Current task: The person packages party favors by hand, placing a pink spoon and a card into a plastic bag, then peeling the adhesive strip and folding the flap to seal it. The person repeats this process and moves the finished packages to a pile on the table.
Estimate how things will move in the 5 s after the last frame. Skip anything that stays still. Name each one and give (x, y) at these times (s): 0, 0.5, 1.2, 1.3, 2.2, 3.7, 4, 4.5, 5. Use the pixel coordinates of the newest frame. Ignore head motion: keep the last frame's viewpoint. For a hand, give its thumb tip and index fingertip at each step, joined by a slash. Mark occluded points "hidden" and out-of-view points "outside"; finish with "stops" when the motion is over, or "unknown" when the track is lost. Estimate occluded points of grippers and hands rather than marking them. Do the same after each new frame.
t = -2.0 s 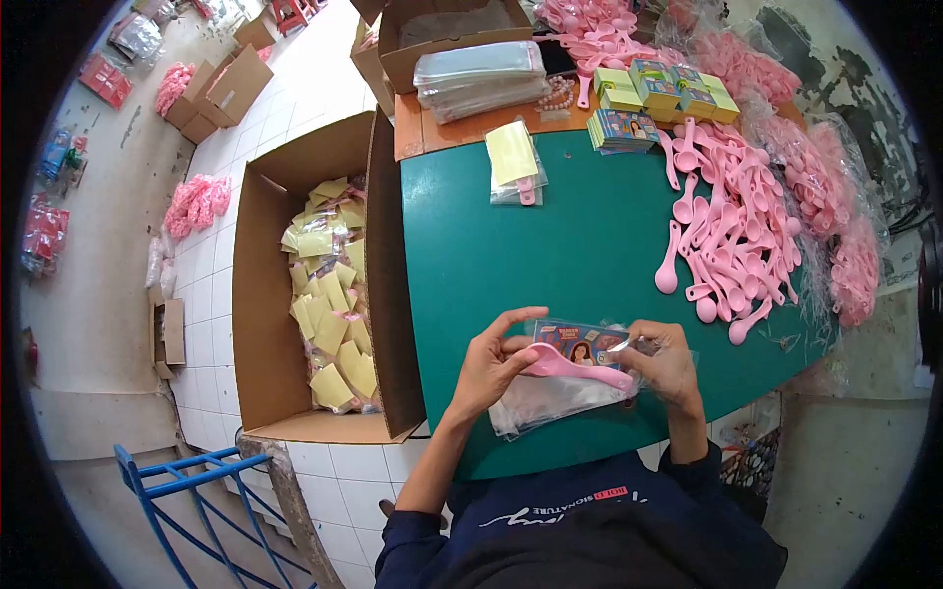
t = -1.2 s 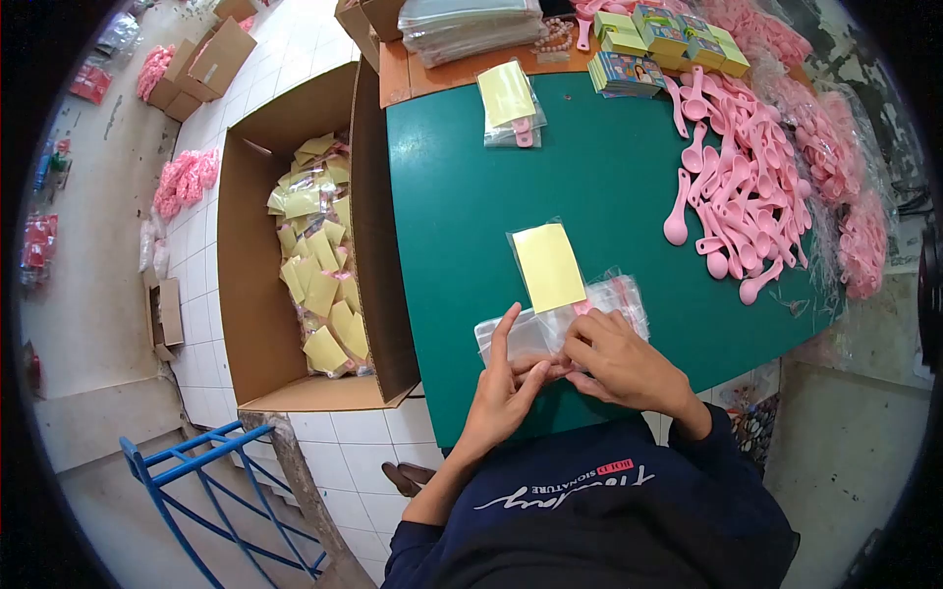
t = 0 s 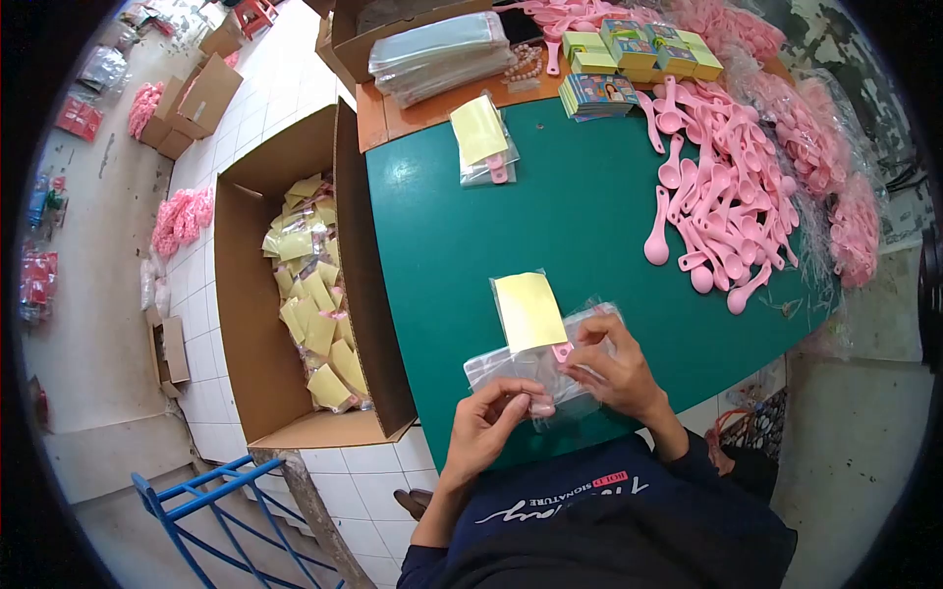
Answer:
bagged pink spoon and card: (532, 320) (535, 325) (528, 328) (528, 319) (489, 175) stops
pink spoon: (659, 228) (659, 228) (659, 228) (659, 228) (620, 300) (585, 328) (542, 322) (502, 319) (514, 330)
clear plastic bag: hidden hidden hidden hidden (562, 329) (565, 328) (551, 314) (532, 306) (539, 318)
picture card with yellow back: hidden hidden hidden hidden hidden hidden hidden (603, 92) (577, 279)
left hand: (521, 394)/(535, 380) (530, 391)/(522, 381) (520, 376)/(511, 350) (517, 363)/(506, 326) (552, 321)/(549, 310) (558, 341)/(566, 321) (538, 301)/(557, 306) (500, 304)/(522, 312) (522, 301)/(532, 298)
right hand: (566, 374)/(569, 354) (569, 368)/(571, 364) (562, 355)/(556, 321) (563, 347)/(556, 308) (657, 273)/(658, 258) (617, 301)/(621, 276) (604, 282)/(588, 259) (621, 76)/(632, 78) (606, 274)/(596, 239)

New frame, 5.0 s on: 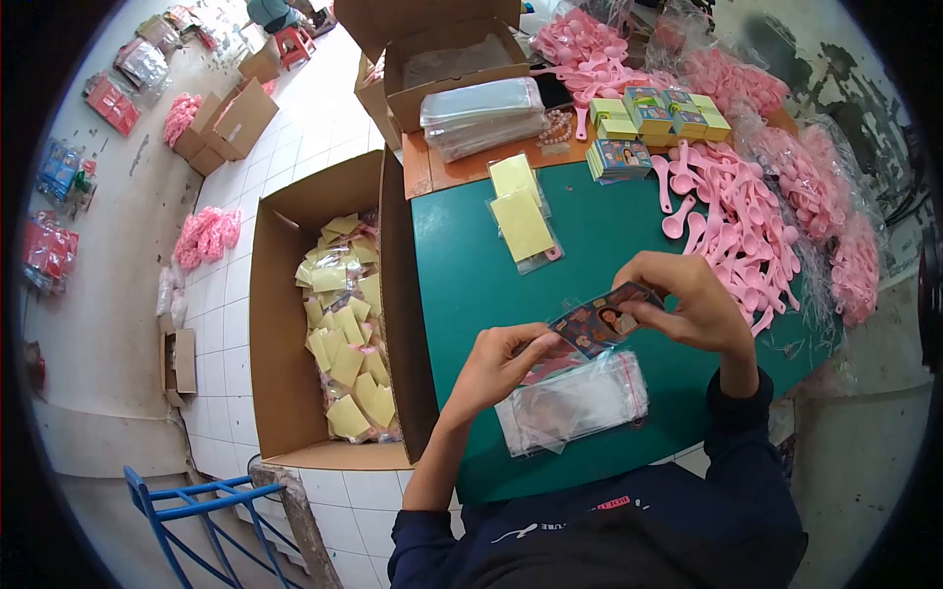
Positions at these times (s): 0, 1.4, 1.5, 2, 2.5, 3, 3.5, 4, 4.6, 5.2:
pink spoon: (545, 365) (567, 342) (566, 340) (566, 345) (571, 344) (576, 342) (566, 356) (581, 354) (579, 373) (575, 374)
clear plastic bag: (567, 355) (575, 328) (573, 326) (550, 322) (550, 328) (551, 321) (546, 328) (554, 336) (550, 341) (543, 346)
picture card with yellow back: (604, 318) (560, 320) (560, 318) (548, 308) (548, 318) (548, 311) (545, 317) (551, 324) (549, 337) (542, 342)
left hand: (554, 339)/(561, 338) (531, 344)/(516, 298) (527, 335)/(507, 291) (535, 355)/(512, 318) (541, 386)/(535, 342) (545, 369)/(537, 331) (541, 371)/(560, 356) (525, 387)/(535, 366) (545, 377)/(537, 373) (542, 377)/(533, 344)
right hand: (627, 314)/(620, 286) (590, 323)/(597, 320) (595, 324)/(599, 323) (564, 375)/(551, 342) (566, 395)/(566, 375) (561, 396)/(563, 382) (760, 184)/(761, 169) (590, 369)/(594, 355) (582, 352)/(589, 352) (579, 362)/(571, 332)

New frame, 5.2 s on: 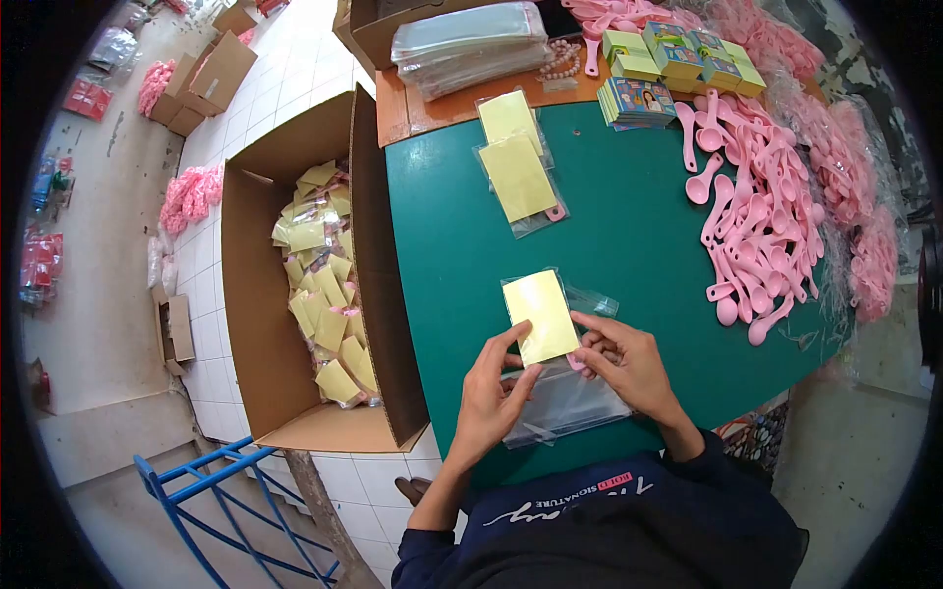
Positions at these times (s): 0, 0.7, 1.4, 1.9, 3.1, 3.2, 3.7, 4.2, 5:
pink spoon: (576, 358) (451, 192) stops
clear plastic bag: (541, 321) (440, 160) stops
picture card with yellow back: (539, 317) (441, 151) stops
pink spoon: (704, 180) (695, 173) (628, 291) (610, 308) (544, 347) (542, 344) (549, 353) (568, 362) (582, 393)
clear plastic bag: hidden (576, 327) (589, 319) (585, 329) (566, 311) (564, 313) (575, 342) (596, 358) (597, 382)
picture card with yellow back: hidden hidden hidden hidden (632, 128) (631, 214) (626, 308) (643, 339) (611, 362)
left hand: (539, 368)/(529, 328) (559, 326)/(549, 305) (570, 331)/(556, 288) (578, 331)/(572, 292) (548, 300)/(572, 297) (549, 294)/(569, 293) (556, 319)/(576, 318) (580, 340)/(580, 343) (576, 375)/(571, 316)
right hand: (582, 353)/(574, 315) (703, 199)/(697, 178) (651, 292)/(643, 283) (634, 299)/(619, 280) (659, 110)/(659, 111) (664, 181)/(665, 175) (664, 285)/(669, 273) (665, 322)/(675, 307) (624, 362)/(627, 336)

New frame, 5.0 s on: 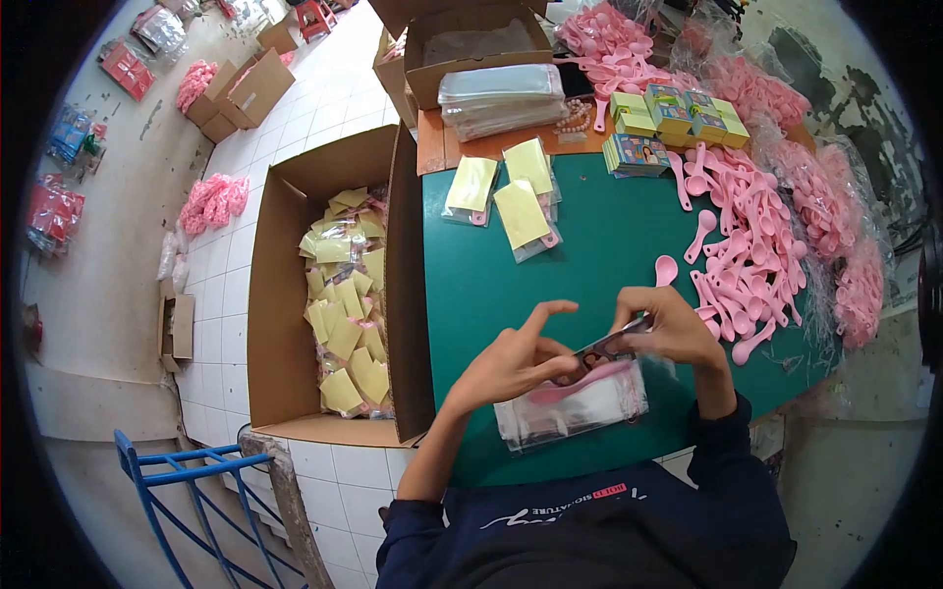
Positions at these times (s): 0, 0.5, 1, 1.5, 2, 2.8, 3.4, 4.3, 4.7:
pink spoon: (579, 381) (591, 348) (578, 352) (575, 363) (572, 373) (588, 383) (582, 383) (525, 256) (525, 256)
clear plastic bag: (592, 368) (598, 343) (558, 326) (552, 347) (551, 344) (561, 353) (553, 350) (500, 231) (500, 231)
picture card with yellow back: (604, 350) (591, 334) (556, 314) (552, 337) (550, 332) (560, 347) (552, 346) (497, 224) (497, 224)
pink spoon: (663, 283) (663, 283) (663, 283) (663, 283) (663, 283) (663, 283) (663, 283) (659, 310) (656, 313)
clear plastic bag: hidden hidden hidden hidden hidden hidden hidden (578, 374) (582, 354)
left hand: (574, 358)/(571, 312) (545, 356)/(526, 303) (535, 404)/(522, 359) (550, 394)/(532, 339) (548, 390)/(567, 381) (562, 398)/(556, 391) (546, 384)/(537, 375) (587, 359)/(578, 344) (576, 342)/(573, 329)
right hand: (615, 352)/(617, 330) (631, 339)/(632, 336) (558, 413)/(559, 395) (561, 432)/(564, 422) (807, 243)/(806, 234) (595, 384)/(596, 381) (590, 365)/(591, 357) (663, 321)/(657, 305) (671, 308)/(664, 299)

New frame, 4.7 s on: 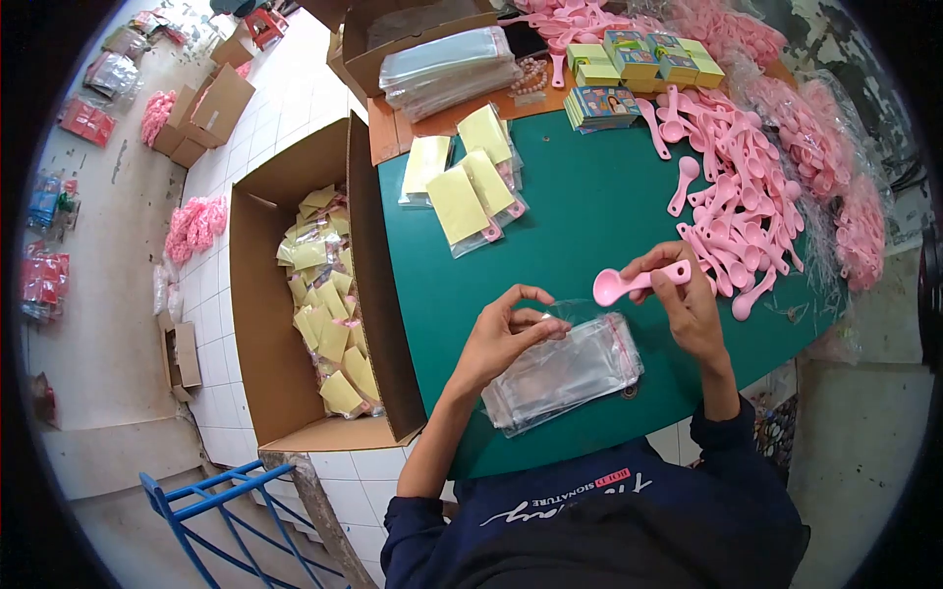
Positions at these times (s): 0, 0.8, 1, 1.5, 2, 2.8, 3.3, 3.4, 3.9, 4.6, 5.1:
pink spoon: (638, 280) (575, 330) (571, 324) (531, 326) (501, 343) (553, 384) (576, 374) (568, 352) (553, 365) stops
clear plastic bag: (563, 331) (557, 337) (553, 328) (546, 306) (516, 308) (565, 373) (575, 365) (569, 348) (522, 344) stops
picture card with yellow back: hidden hidden hidden (596, 97) (572, 141) (572, 360) (563, 357) (560, 340) (517, 333) stops
left hand: (554, 320)/(550, 305) (550, 314)/(560, 291) (542, 308)/(561, 291) (515, 300)/(548, 302) (487, 297)/(517, 297) (560, 370)/(552, 301) (519, 375)/(496, 309) (514, 369)/(477, 312) (517, 415)/(492, 367) (526, 399)/(542, 373) (524, 416)/(540, 391)
right hand: (653, 274)/(645, 264) (598, 318)/(579, 286) (588, 309)/(580, 272) (610, 92)/(606, 100) (598, 127)/(602, 120) (592, 361)/(600, 345) (608, 351)/(614, 342) (606, 344)/(607, 330) (551, 434)/(546, 412) (779, 168)/(769, 156) (573, 394)/(568, 370)

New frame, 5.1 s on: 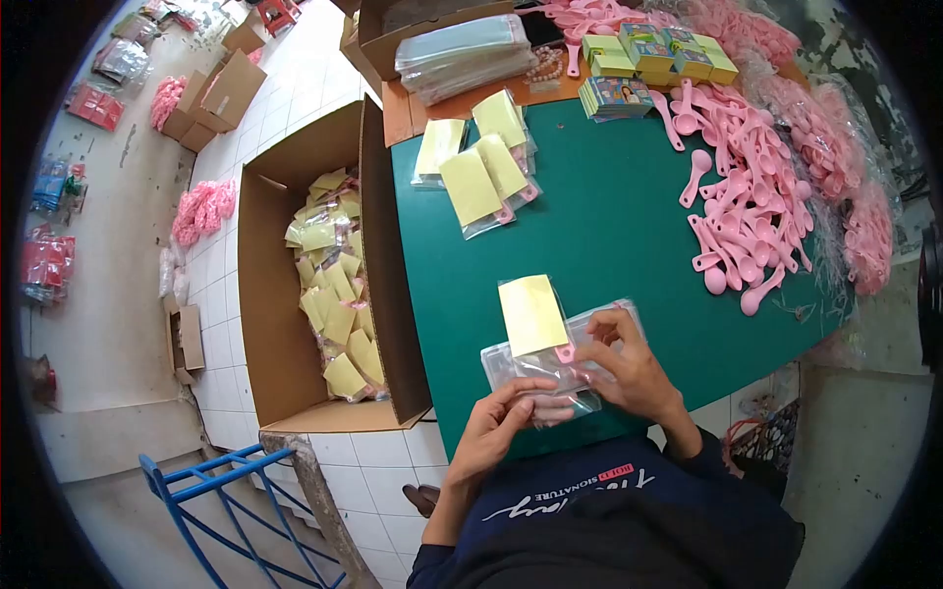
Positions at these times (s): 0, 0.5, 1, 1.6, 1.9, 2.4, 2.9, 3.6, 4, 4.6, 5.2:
bagged pink spoon and card: (505, 169) (505, 169) (505, 169) (505, 169) (505, 169) (530, 131) stops
clear plastic bag: (438, 152) (438, 152) (438, 152) (438, 152) (438, 152) (456, 116) (458, 116) (451, 122) stops
picture card with yellow back: (439, 146) (439, 146) (439, 146) (439, 146) (439, 146) (456, 114) (458, 113) (451, 117) stops
clear plastic bag: (473, 193) (473, 193) (473, 193) (473, 193) (473, 193) (487, 136) (478, 141) hidden hidden hidden hidden
picture card with yellow back: (470, 186) (470, 186) (470, 186) (470, 186) (470, 186) (486, 131) (477, 136) hidden hidden hidden hidden
pink spoon: (564, 352) (574, 370) (572, 377) (570, 379) (552, 361) hidden hidden hidden (514, 182) stops
clear plastic bag: (538, 327) (543, 337) (544, 338) (542, 341) (529, 293) (507, 157) (501, 152) (488, 152) stops
picture card with yellow back: (532, 314) (539, 330) (543, 332) (540, 336) (525, 282) (508, 150) (502, 145) (486, 146) stops
heap of pink spoons: (750, 190) (750, 190) (750, 190) (750, 190) (750, 190) (759, 178) (707, 186) (747, 204) stops
left hand: (531, 399)/(548, 374) (543, 395)/(532, 389) (535, 386)/(520, 376) (531, 388)/(520, 352) (511, 336)/(504, 291) (538, 191)/(509, 133) (527, 172)/(496, 129) (519, 190)/(508, 174) (579, 337)/(569, 314) (575, 327)/(569, 318) (581, 350)/(579, 332)
right hand: (581, 379)/(577, 353) (579, 379)/(582, 370) (575, 354)/(584, 355) (574, 358)/(572, 335) (600, 338)/(600, 291) (734, 212)/(768, 186) (682, 105)/(702, 80) (613, 210)/(599, 181) (613, 225)/(617, 220) (777, 127)/(780, 121) (669, 171)/(657, 158)

